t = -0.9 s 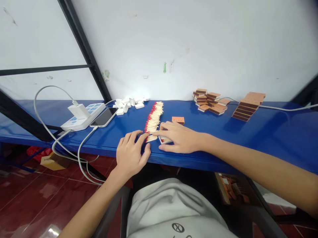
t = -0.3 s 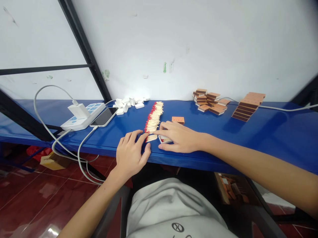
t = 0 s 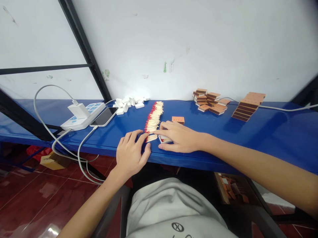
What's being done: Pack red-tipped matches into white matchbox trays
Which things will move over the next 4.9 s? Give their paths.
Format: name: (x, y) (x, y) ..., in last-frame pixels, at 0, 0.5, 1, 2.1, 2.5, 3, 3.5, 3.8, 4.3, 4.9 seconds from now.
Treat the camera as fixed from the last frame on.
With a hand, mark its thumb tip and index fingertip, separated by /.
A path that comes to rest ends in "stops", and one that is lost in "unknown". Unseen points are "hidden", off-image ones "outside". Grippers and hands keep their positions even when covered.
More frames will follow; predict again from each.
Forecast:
right hand: (159, 147)/(153, 135) (159, 146)/(152, 135) (159, 147)/(152, 135) (159, 147)/(152, 135) (159, 146)/(153, 136) (159, 147)/(154, 137) (160, 148)/(151, 140) (160, 149)/(150, 143) (159, 150)/(150, 141) (159, 149)/(150, 140)

